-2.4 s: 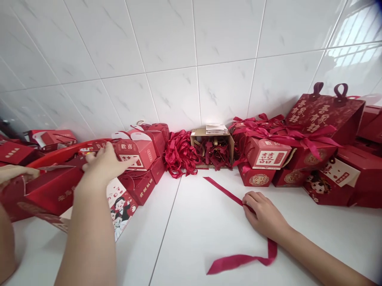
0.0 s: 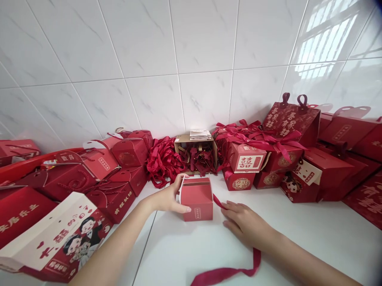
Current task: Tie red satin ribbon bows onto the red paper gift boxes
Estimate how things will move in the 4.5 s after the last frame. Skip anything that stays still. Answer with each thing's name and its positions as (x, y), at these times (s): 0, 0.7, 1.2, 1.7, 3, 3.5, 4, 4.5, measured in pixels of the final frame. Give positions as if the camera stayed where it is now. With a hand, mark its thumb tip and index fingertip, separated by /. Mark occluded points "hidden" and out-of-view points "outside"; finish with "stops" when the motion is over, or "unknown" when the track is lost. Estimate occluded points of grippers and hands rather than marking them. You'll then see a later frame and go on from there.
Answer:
small red paper gift box: (197, 199) (203, 199) (208, 198) stops
red satin ribbon: (257, 253) (275, 257) (275, 238) (276, 244) (268, 238) (259, 232) hidden hidden
left hand: (190, 211)/(192, 178) (191, 192)/(194, 174) (203, 194)/(214, 188) (208, 195)/(212, 190) (205, 195)/(209, 192) (206, 195)/(209, 193) stops
right hand: (226, 220)/(219, 215) (222, 193)/(224, 199) (237, 186)/(235, 191) (240, 200)/(239, 207) (238, 196)/(239, 205) (237, 194)/(237, 200) unknown

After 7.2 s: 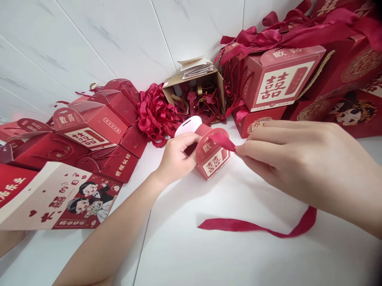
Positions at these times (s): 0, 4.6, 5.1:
red satin ribbon: (310, 214) (228, 218) hidden

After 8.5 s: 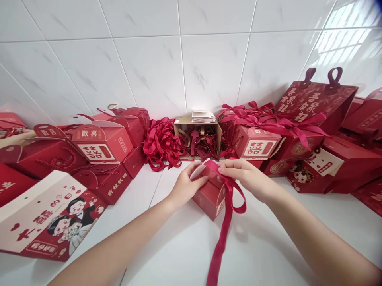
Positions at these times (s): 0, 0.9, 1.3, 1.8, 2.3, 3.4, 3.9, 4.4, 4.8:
small red paper gift box: (209, 193) (216, 205) (222, 207) (222, 206) (224, 209) stops
red satin ribbon: (230, 191) (238, 198) (241, 197) (241, 190) (238, 190) (224, 190) (225, 188) (226, 186) (232, 192)
left hand: (212, 175)/(208, 165) (211, 173)/(217, 169) (205, 166)/(207, 181) (201, 166)/(197, 173) (212, 186)/(196, 198) (192, 182)/(190, 195) (195, 203)/(200, 187) (188, 180)/(184, 180) (176, 161)/(184, 177)
right hand: (217, 170)/(222, 180) (214, 176)/(216, 185) (214, 176)/(216, 187) (253, 193)/(254, 204) (251, 194)/(252, 200) (267, 187)/(265, 188) (252, 202)/(245, 182) (283, 186)/(283, 192) (306, 166)/(295, 166)

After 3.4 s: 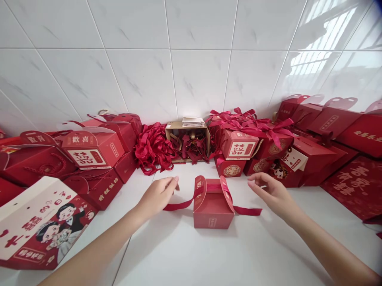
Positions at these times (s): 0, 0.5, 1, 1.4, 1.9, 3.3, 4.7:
red satin ribbon: (211, 188) (212, 187) (212, 184) (215, 187) (215, 192) (217, 193) (202, 179)
left hand: (182, 183)/(180, 195) (185, 202)/(190, 188) (178, 181)/(174, 181) (166, 163)/(173, 177) (196, 137)/(197, 150) (202, 115)/(207, 123) (207, 149)/(216, 137)
right hand: (248, 183)/(247, 185) (235, 197)/(231, 181) (258, 181)/(259, 186) (271, 163)/(264, 163) (249, 133)/(248, 148) (251, 109)/(247, 118) (240, 163)/(215, 163)

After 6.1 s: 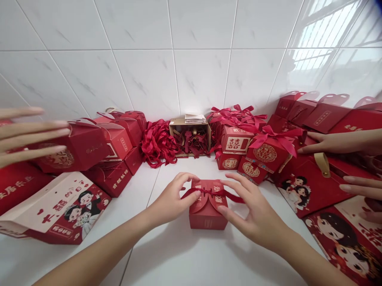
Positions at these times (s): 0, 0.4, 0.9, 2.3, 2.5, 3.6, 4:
small red paper gift box: (208, 207) (208, 206) (208, 204) (207, 208) (213, 212) (209, 214) (209, 215)
red satin ribbon: (209, 192) (207, 192) (208, 193) (208, 197) (222, 192) (213, 190) (208, 190)
left hand: (199, 190)/(201, 182) (202, 194)/(199, 184) (204, 195)/(199, 194) (195, 188)/(194, 186) (223, 206)/(219, 200) (199, 181)/(202, 181) (197, 181)/(195, 187)
right hand: (223, 208)/(221, 185) (213, 205)/(210, 185) (216, 194)/(224, 178) (230, 194)/(232, 206) (228, 196)/(225, 201) (219, 193)/(217, 192) (208, 190)/(201, 193)

